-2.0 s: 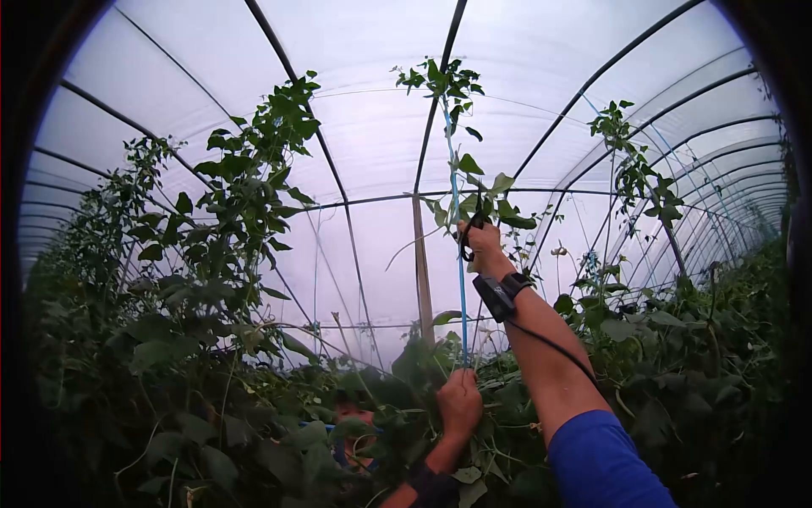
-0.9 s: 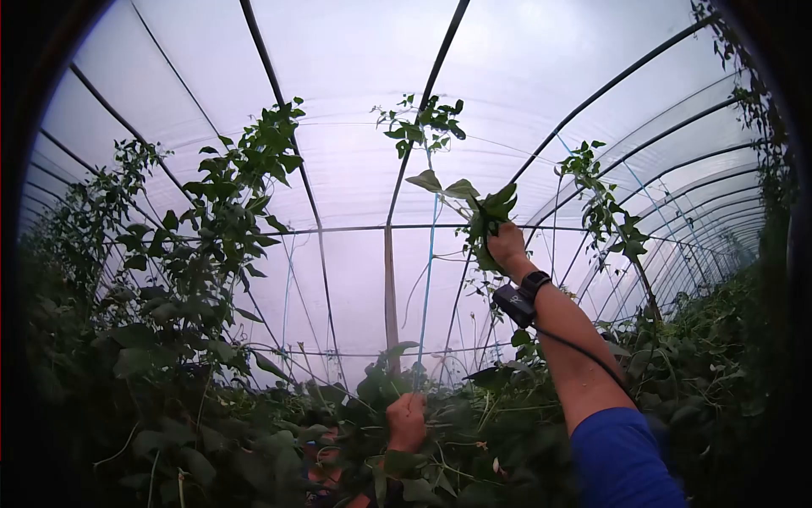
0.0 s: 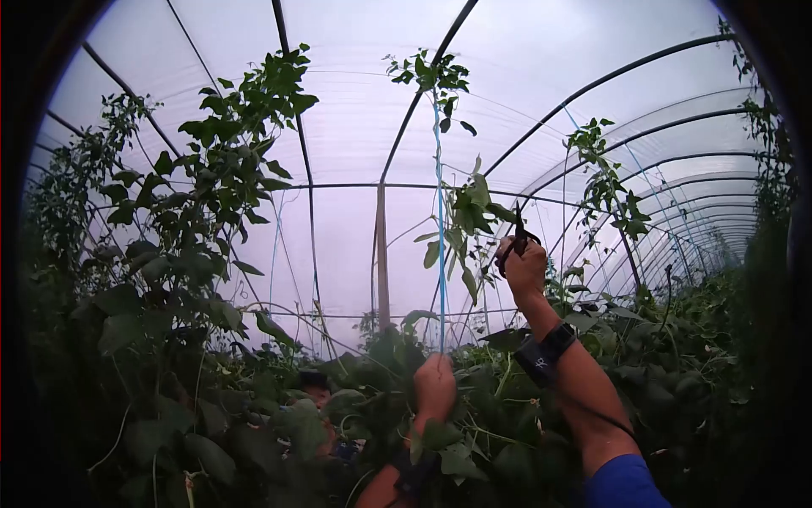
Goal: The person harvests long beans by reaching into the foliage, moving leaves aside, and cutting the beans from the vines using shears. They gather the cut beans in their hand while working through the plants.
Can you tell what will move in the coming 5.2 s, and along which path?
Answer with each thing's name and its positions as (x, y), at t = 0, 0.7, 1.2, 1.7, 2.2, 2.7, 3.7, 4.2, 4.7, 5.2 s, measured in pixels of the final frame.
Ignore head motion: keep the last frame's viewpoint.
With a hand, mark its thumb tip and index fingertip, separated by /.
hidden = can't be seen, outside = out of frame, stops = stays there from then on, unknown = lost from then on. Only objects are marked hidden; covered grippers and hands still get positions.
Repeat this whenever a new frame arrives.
black shears: (518, 237) (475, 357) (479, 361) (478, 363) (476, 364) (476, 362) (473, 361) (470, 361) (468, 360) (504, 393)
tall bunch of bean vines: (203, 203) (203, 203) (203, 203) (203, 203) (203, 203) (203, 203) (179, 299) (177, 318) (187, 301) (169, 339)
left hand: (445, 356)/(447, 364) (454, 366)/(445, 360) (388, 418)/(384, 406) (327, 444)/(318, 406) (325, 450)/(318, 414) (321, 467)/(309, 441) (193, 444)/(185, 437) (133, 424)/(145, 424) outside outside
right hand: (503, 242)/(504, 248) (458, 357)/(454, 372) (461, 363)/(462, 379) (459, 366)/(465, 380) (459, 366)/(464, 379) (458, 366)/(464, 379) (457, 367)/(460, 378) (453, 367)/(456, 378) (453, 367)/(455, 378) (485, 397)/(487, 400)

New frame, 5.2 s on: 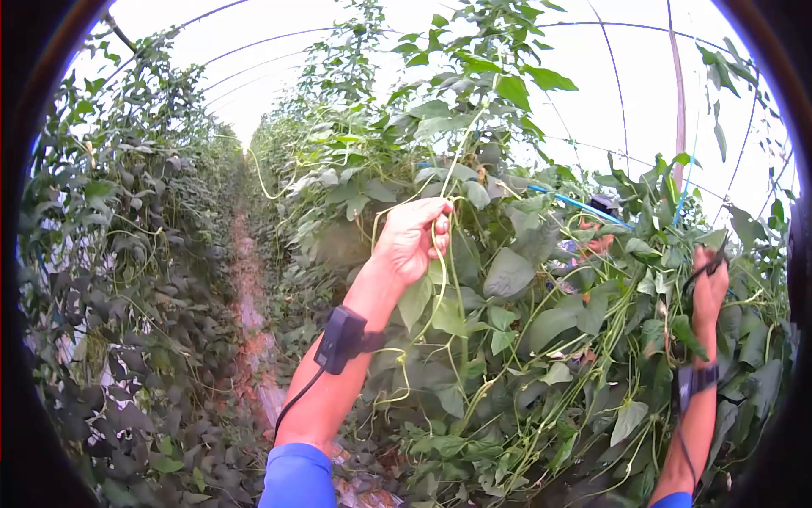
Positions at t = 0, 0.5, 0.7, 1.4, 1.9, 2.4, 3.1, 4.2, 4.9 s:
black shears: (714, 260) (513, 360) (484, 355) (447, 339) (491, 173) (498, 194) (476, 227) (500, 205) (516, 175)
tall bunch of bean vines: (476, 121) (445, 130) (441, 129) (462, 116) (471, 84) (476, 88) (476, 96) (475, 83) (475, 83)
left hand: (439, 201)/(447, 210) (394, 204)/(400, 210) (389, 207)/(395, 212) (397, 234)/(400, 227) (438, 268)/(441, 247) (423, 275)/(431, 257) (418, 300)/(420, 281) (377, 370)/(388, 357) (397, 265)/(404, 260)
right hand: (699, 250)/(701, 258) (495, 367)/(504, 358) (459, 359)/(467, 355) (424, 341)/(428, 342) (471, 166)/(475, 173) (482, 188)/(483, 195) (461, 220)/(472, 245) (481, 195)/(483, 211) (504, 178)/(524, 187)

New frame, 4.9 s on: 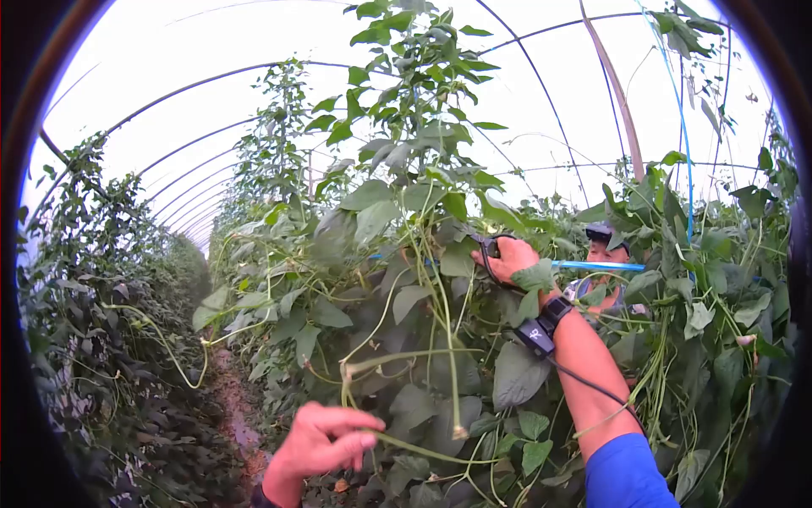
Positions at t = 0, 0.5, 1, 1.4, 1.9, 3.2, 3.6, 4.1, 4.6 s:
black shears: (488, 246) (486, 258) (484, 264) (480, 267) (484, 270) (486, 267) (481, 272) (572, 356) (581, 375)
tall bunch of bean vines: (412, 152) (412, 152) (412, 152) (412, 152) (412, 122) (406, 127) (405, 129) (392, 138) (396, 151)
left hand: (371, 436)/(378, 426) (375, 201)/(374, 195) (397, 195)/(369, 186) (402, 197)/(394, 166) (415, 195)/(402, 166) (403, 198)/(408, 193) (399, 201)/(404, 202) (393, 207)/(400, 205) (393, 207)/(400, 205)
right hand: (476, 257)/(501, 257) (474, 267)/(499, 261) (471, 272)/(495, 266) (474, 273)/(489, 268) (479, 275)/(489, 267) (485, 275)/(493, 264) (482, 280)/(491, 266) (550, 352)/(567, 360) (558, 370)/(573, 369)

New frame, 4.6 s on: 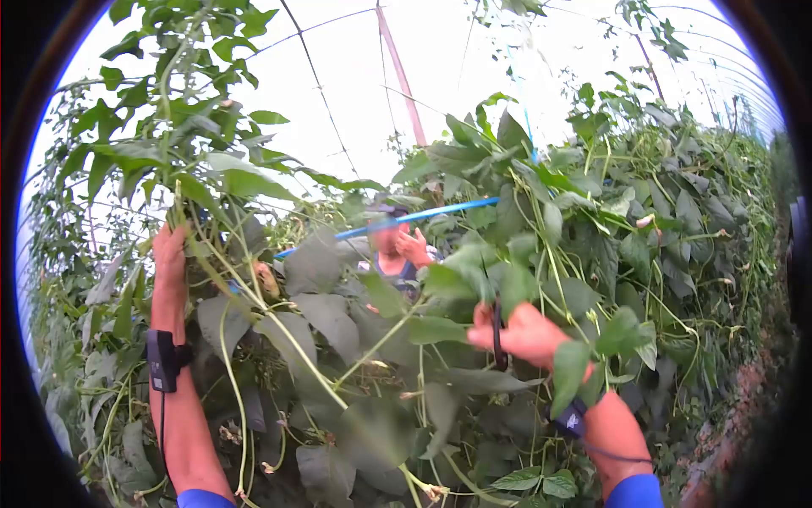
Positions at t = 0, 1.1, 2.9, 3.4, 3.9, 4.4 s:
black shears: (497, 326) (494, 470) (574, 474) (575, 453) (574, 405) (534, 208)
tall bunch of bean vines: (184, 133) (169, 141) (180, 149) (191, 146) (200, 144) (172, 134)
right hand: (471, 335)/(481, 326) (483, 471)/(489, 476) (573, 469)/(556, 488) unknown

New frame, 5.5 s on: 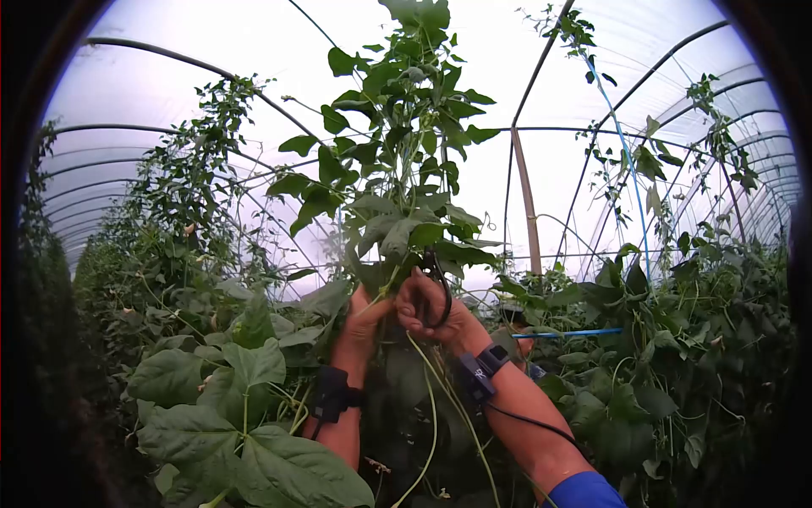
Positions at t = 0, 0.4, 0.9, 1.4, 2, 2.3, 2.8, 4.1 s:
black shears: (438, 282) (453, 274) (448, 254) (418, 254) (473, 269) (465, 270) (460, 271) (428, 249)
tall bunch of bean vines: (400, 190) (403, 182) (398, 177) (397, 179) (424, 171) (431, 162) (426, 164) (402, 175)
left hand: (396, 302)/(387, 278) (393, 295)/(386, 277) (371, 284)/(371, 287) (377, 289)/(382, 290) (383, 271)/(370, 264) (386, 254)/(367, 226) (403, 252)/(403, 249) (378, 258)/(385, 266)
right hand: (420, 267)/(411, 298) (428, 272)/(426, 279) (430, 255)/(448, 248) (405, 269)/(420, 260) (445, 269)/(451, 275) (439, 274)/(444, 277) (433, 281)/(442, 279) (414, 252)/(415, 243)

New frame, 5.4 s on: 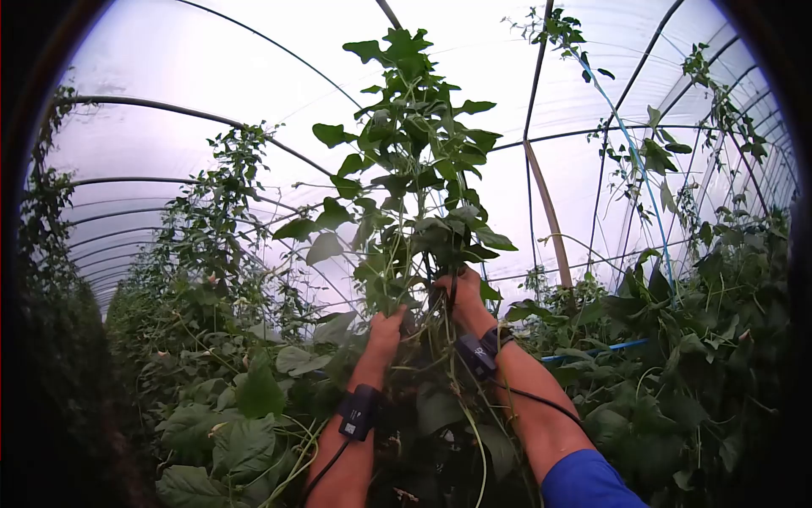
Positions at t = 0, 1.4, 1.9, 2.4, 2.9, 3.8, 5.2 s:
black shears: (453, 282) (455, 284) (450, 295) (439, 326) (449, 319) (430, 334) outside
tall bunch of bean vines: (412, 210) (405, 188) (412, 205) (407, 236) (405, 237) (407, 243) (442, 252)
left hand: (401, 303)/(409, 309) (410, 275)/(415, 285) (421, 326)/(423, 340) (382, 430)/(392, 424) (410, 434)/(414, 435) (426, 427)/(422, 430) (392, 470)/(390, 456)
right hand: (437, 280)/(441, 273) (434, 283)/(429, 278) (433, 279)/(432, 282) (432, 299)/(429, 289) (442, 297)/(423, 296) (404, 320)/(444, 326) (459, 484)/(485, 474)

